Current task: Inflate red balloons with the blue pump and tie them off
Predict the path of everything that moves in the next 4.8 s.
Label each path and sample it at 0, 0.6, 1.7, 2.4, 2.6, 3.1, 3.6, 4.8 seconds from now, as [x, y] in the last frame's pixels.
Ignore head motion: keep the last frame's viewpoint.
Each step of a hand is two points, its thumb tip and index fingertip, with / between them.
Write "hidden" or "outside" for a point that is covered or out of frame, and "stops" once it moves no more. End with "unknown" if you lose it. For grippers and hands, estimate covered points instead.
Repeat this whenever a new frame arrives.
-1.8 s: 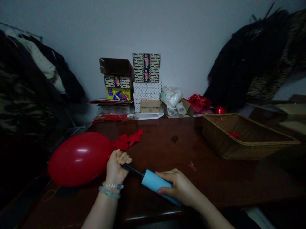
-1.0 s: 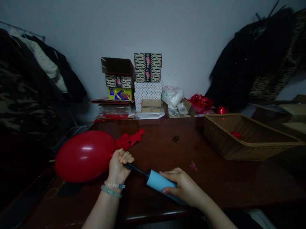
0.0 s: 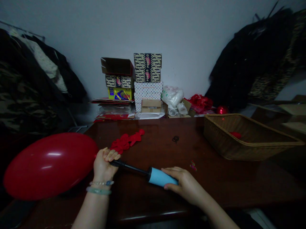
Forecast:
inflated red balloon: [51, 166] [85, 155] [56, 177] [74, 165] [67, 165] [39, 168] [89, 131] [84, 131]
blue hand pump: [156, 177] [151, 174] [156, 168] [152, 169] [156, 166] [153, 168] [157, 161] [159, 160]
left hand: [110, 149]/[103, 158] [128, 149]/[123, 159] [115, 150]/[110, 158] [113, 148]/[108, 158] [107, 147]/[101, 158] [118, 146]/[114, 158] [134, 135]/[130, 145] [134, 135]/[129, 146]
right hand: [165, 188]/[161, 170] [159, 185]/[155, 168] [165, 175]/[160, 167] [161, 176]/[158, 167] [165, 174]/[162, 165] [161, 176]/[159, 167] [164, 171]/[164, 161] [166, 169]/[165, 160]

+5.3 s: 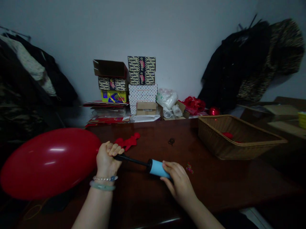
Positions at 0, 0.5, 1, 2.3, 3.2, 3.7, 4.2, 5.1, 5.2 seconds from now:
inflated red balloon: [51, 163] [83, 150] [56, 157] [48, 165] [91, 149] [50, 175] [94, 153] [53, 172] [65, 166]
left hand: [113, 142]/[106, 154] [131, 144]/[127, 155] [116, 143]/[110, 154] [112, 142]/[106, 154] [127, 144]/[123, 156] [111, 143]/[105, 155] [129, 145]/[125, 156] [113, 144]/[108, 155] [117, 144]/[112, 155]

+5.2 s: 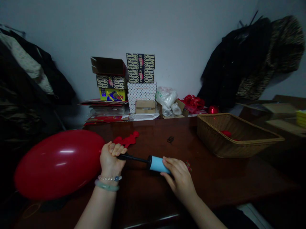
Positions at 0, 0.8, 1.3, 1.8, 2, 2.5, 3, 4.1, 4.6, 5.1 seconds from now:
inflated red balloon: [60, 165] [49, 168] [57, 169] [86, 156] [61, 158] [45, 178] [92, 151] [77, 157] [69, 166] [56, 159]
blue hand pump: [157, 164] [156, 163] [157, 164] [155, 167] [156, 165] [158, 164] [154, 166] [157, 165] [154, 165] [164, 163]
left hand: [114, 142]/[110, 154] [111, 143]/[106, 154] [114, 143]/[110, 154] [127, 144]/[124, 155] [116, 142]/[113, 154] [113, 143]/[108, 154] [128, 144]/[124, 155] [121, 143]/[116, 154] [128, 143]/[125, 154] [114, 142]/[108, 153]
right hand: [165, 172]/[163, 162] [163, 171]/[162, 159] [165, 172]/[163, 162] [161, 176]/[161, 164] [163, 173]/[162, 162] [165, 173]/[164, 162] [161, 175]/[160, 164] [164, 173]/[162, 161] [161, 174]/[161, 162] [172, 172]/[170, 160]

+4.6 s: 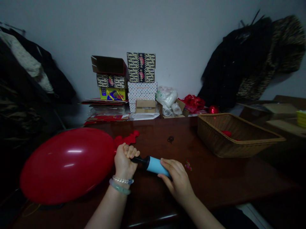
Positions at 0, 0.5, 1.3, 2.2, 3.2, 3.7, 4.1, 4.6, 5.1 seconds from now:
inflated red balloon: [68, 166] [54, 159] [75, 159] [64, 165] [71, 163] [75, 159] [69, 164] [51, 168] [62, 165]
blue hand pump: [154, 165] [164, 163] [156, 165] [154, 165] [155, 167] [151, 169] [153, 168] [159, 167] [155, 167]
left hand: [128, 143]/[125, 154] [114, 142]/[108, 153] [124, 143]/[119, 154] [122, 142]/[117, 154] [121, 144]/[116, 155] [127, 145]/[122, 156] [122, 143]/[117, 154] [113, 142]/[107, 152] [117, 143]/[112, 153]
right hand: [162, 174]/[161, 163] [172, 172]/[170, 160] [163, 174]/[162, 162] [161, 174]/[160, 162] [161, 176]/[160, 164] [157, 178]/[157, 166] [159, 176]/[159, 164] [166, 175]/[165, 163] [162, 176]/[161, 164]

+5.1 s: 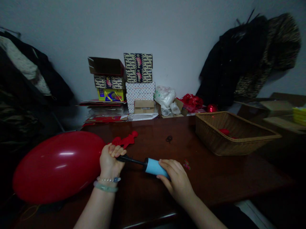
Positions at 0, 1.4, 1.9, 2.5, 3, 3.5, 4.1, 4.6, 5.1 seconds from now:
inflated red balloon: [59, 167] [54, 166] [62, 168] [73, 160] [70, 161] [50, 161] [59, 164] [74, 156] [65, 168]
blue hand pump: [153, 167] [159, 168] [158, 168] [150, 168] [149, 168] [151, 170] [153, 169] [149, 168] [149, 168]
left hand: [115, 144]/[109, 154] [115, 144]/[110, 155] [118, 144]/[114, 154] [125, 145]/[122, 156] [123, 143]/[119, 155] [113, 142]/[107, 154] [117, 143]/[111, 155] [124, 144]/[120, 156] [121, 144]/[118, 156]
right hand: [160, 175]/[159, 163] [167, 176]/[165, 163] [165, 176]/[163, 164] [156, 177]/[156, 165] [155, 178]/[155, 165] [158, 179]/[158, 165] [159, 179]/[159, 166] [155, 178]/[155, 166] [155, 176]/[155, 164]

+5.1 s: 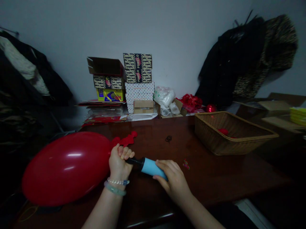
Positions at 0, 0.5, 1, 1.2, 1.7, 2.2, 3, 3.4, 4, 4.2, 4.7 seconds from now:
inflated red balloon: [67, 169] [51, 168] [59, 171] [70, 163] [79, 159] [47, 171] [69, 163] [69, 160] [74, 158] [56, 161] [50, 178]
blue hand pump: [150, 167] [159, 165] [155, 167] [152, 167] [151, 169] [159, 166] [155, 168] [152, 170] [150, 169] [155, 167] [158, 167]
left hand: [122, 144]/[119, 156] [112, 143]/[108, 155] [118, 144]/[113, 155] [123, 145]/[120, 156] [126, 145]/[122, 156] [110, 143]/[105, 155] [119, 144]/[115, 155] [126, 145]/[122, 156] [121, 144]/[117, 156] [114, 144]/[110, 155] [113, 144]/[108, 155]
right hand: [156, 176]/[156, 164] [166, 173]/[164, 161] [161, 176]/[161, 163] [157, 177]/[157, 164] [157, 178]/[157, 165] [166, 173]/[164, 161] [161, 177]/[160, 165] [156, 178]/[157, 167] [156, 178]/[156, 165] [161, 175]/[161, 163] [163, 175]/[163, 164]

